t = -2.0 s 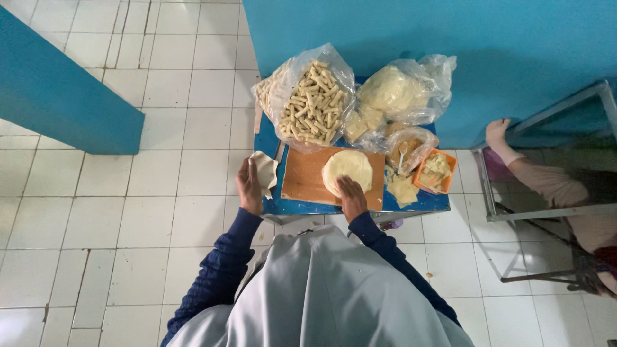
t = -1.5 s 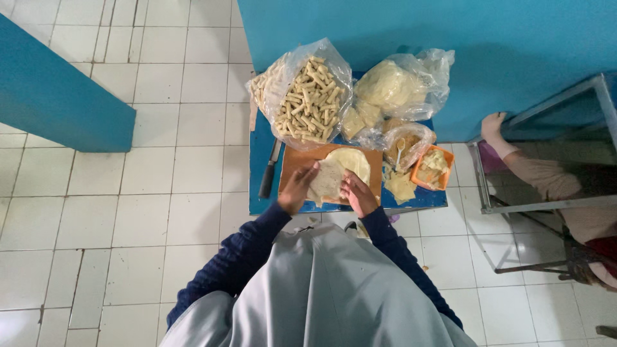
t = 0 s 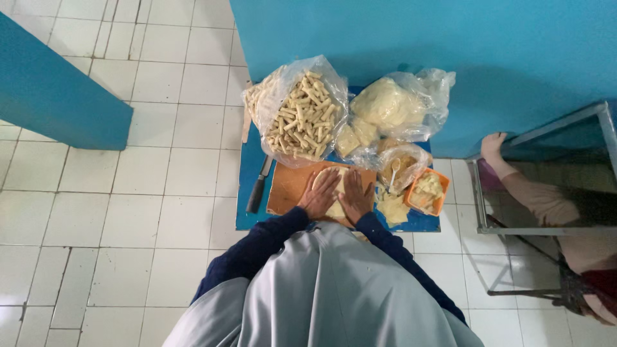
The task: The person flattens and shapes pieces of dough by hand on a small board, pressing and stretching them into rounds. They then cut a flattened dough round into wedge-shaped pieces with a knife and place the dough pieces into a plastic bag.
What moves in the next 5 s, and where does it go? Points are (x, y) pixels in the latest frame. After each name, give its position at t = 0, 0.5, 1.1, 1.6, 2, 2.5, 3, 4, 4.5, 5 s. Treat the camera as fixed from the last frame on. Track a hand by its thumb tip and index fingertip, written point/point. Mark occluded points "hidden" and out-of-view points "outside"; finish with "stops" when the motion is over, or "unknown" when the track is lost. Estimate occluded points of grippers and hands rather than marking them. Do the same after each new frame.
black-handled knife: (261, 181) (261, 175) (337, 192) (341, 204) (343, 204) (345, 207) (344, 203) (343, 200) (344, 204) (346, 204)
left hand: (334, 196)/(336, 174) (263, 191)/(253, 182) (330, 217)/(336, 203) (326, 228)/(336, 201) (325, 229)/(335, 202) (336, 195)/(347, 175) (333, 199)/(348, 178) (334, 199)/(350, 177) (335, 199)/(351, 177) (336, 197)/(353, 173)
right hand: (334, 191)/(344, 167) (324, 199)/(321, 183) (335, 205)/(335, 200) (345, 221)/(356, 218) (346, 222)/(356, 216) (343, 220)/(352, 214) (342, 218)/(350, 213) (343, 212)/(349, 203) (348, 220)/(351, 212) (344, 225)/(347, 219)

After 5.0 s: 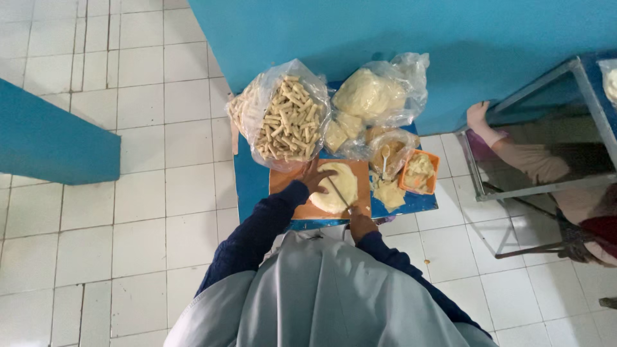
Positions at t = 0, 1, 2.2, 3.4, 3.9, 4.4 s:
black-handled knife: (343, 199) (344, 201) (349, 212) (343, 205) (370, 239) (342, 193)
left hand: (334, 192)/(346, 166) (333, 192)/(347, 170) (331, 208)/(349, 185) (331, 207)/(349, 185) (334, 200)/(342, 166) (322, 180)/(320, 153)
right hand: (346, 217)/(348, 211) (348, 210)/(352, 209) (356, 229)/(357, 212) (350, 222)/(349, 210) (374, 252)/(382, 247) (350, 205)/(356, 203)

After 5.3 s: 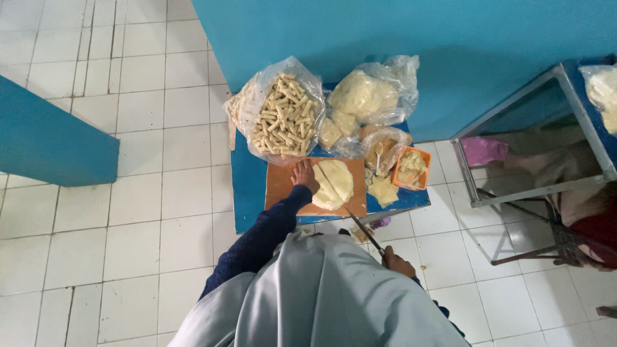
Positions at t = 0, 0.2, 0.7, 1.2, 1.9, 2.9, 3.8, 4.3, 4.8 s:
black-handled knife: (369, 237) (363, 213) (355, 202) (337, 201) (324, 208) (324, 208) (313, 199) (317, 204) (363, 230)
large stack of dough sheets: (329, 185) (326, 188) (303, 191) (306, 192) (309, 192) (309, 191) (308, 189) (307, 189) (302, 187)
left hand: (317, 179)/(311, 152) (326, 176)/(307, 159) (305, 180)/(288, 162) (301, 188)/(290, 190) (307, 198)/(321, 177) (306, 197)/(325, 175) (305, 195)/(325, 172) (307, 196)/(327, 172) (322, 185)/(317, 172)
right hand: (377, 255)/(384, 247) (371, 234)/(380, 229) (360, 221)/(369, 215) (339, 219)/(347, 212) (327, 224)/(337, 214) (327, 220)/(335, 211) (319, 211)/(321, 205) (318, 216)/(322, 203) (374, 248)/(379, 239)

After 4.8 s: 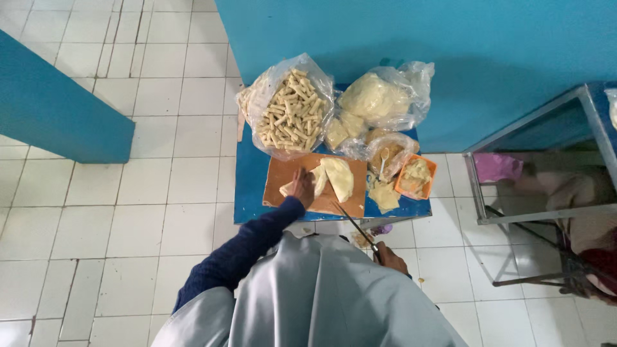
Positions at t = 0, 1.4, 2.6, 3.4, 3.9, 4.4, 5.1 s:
black-handled knife: (362, 234) (349, 194) (354, 203) (344, 194) stops
left hand: (325, 184)/(322, 171) (322, 190)/(314, 176) (335, 202)/(346, 171) (332, 201)/(344, 173) (331, 199)/(343, 170) stops
right hand: (371, 253)/(377, 244) (356, 209)/(362, 197) (358, 218)/(366, 209) (346, 208)/(353, 198) (349, 202)/(358, 197) (351, 206)/(358, 197) (354, 210)/(359, 201)

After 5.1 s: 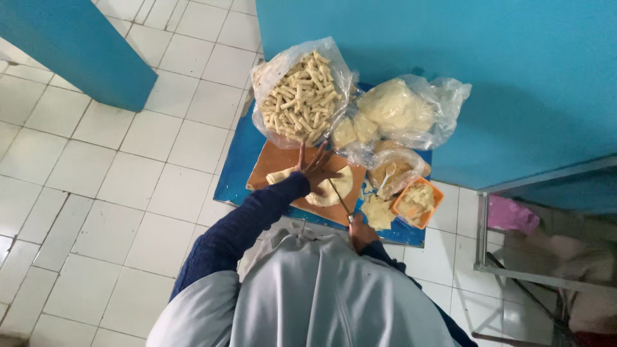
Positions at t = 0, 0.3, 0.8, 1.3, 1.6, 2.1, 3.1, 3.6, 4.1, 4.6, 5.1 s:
black-handled knife: (342, 203) (368, 232) (299, 187) (253, 155) (240, 146) (230, 136) (225, 142) (230, 140) (237, 131) (226, 138) (226, 138)
wooden cutting board: (306, 181) (306, 181) (306, 181) (306, 181) (306, 181) (312, 174) (312, 169) (292, 168) (286, 171) (282, 175) (282, 175)
wedge of layered dough: (342, 179) (342, 179) (342, 179) (342, 179) (342, 179) (342, 179) (342, 179) (342, 179) (342, 179) (324, 162) (314, 171)
left hand: (322, 199)/(343, 174) (332, 200)/(351, 173) (300, 203)/(300, 197) (248, 156)/(253, 150) (234, 147)/(235, 140) (221, 131)/(224, 127) (217, 139)/(218, 136) (230, 133)/(226, 128) (242, 119)/(233, 116) (263, 137)/(256, 127) (270, 173)/(265, 163)
right hand: (345, 218)/(354, 210) (381, 262)/(391, 256) (319, 219)/(321, 192) (261, 208)/(265, 176) (344, 199)/(361, 173) (338, 206)/(378, 174) (379, 159)/(384, 156) (357, 147)/(363, 144) (362, 156)/(363, 146) (333, 148)/(348, 144) (332, 152)/(341, 140)

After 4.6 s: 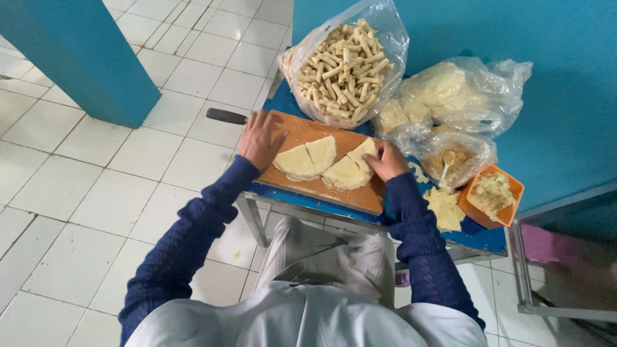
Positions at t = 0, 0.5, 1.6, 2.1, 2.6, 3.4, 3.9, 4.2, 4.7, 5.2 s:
wedge of layered dough: (364, 154) (357, 162) (349, 177) (349, 177) (349, 177) (347, 174) (401, 188) (457, 136) (441, 157) hidden
wedge of layered dough: (344, 174) (344, 174) (344, 174) (344, 174) (344, 174) (332, 180) (392, 192) (446, 138) (431, 165) hidden
clear plastic bag of dough wedges: (402, 119) (402, 119) (402, 119) (402, 119) (402, 119) (402, 119) (405, 120) (412, 126) (395, 120) (401, 119)
left hand: (285, 133)/(278, 121) (292, 175)/(288, 162) unknown

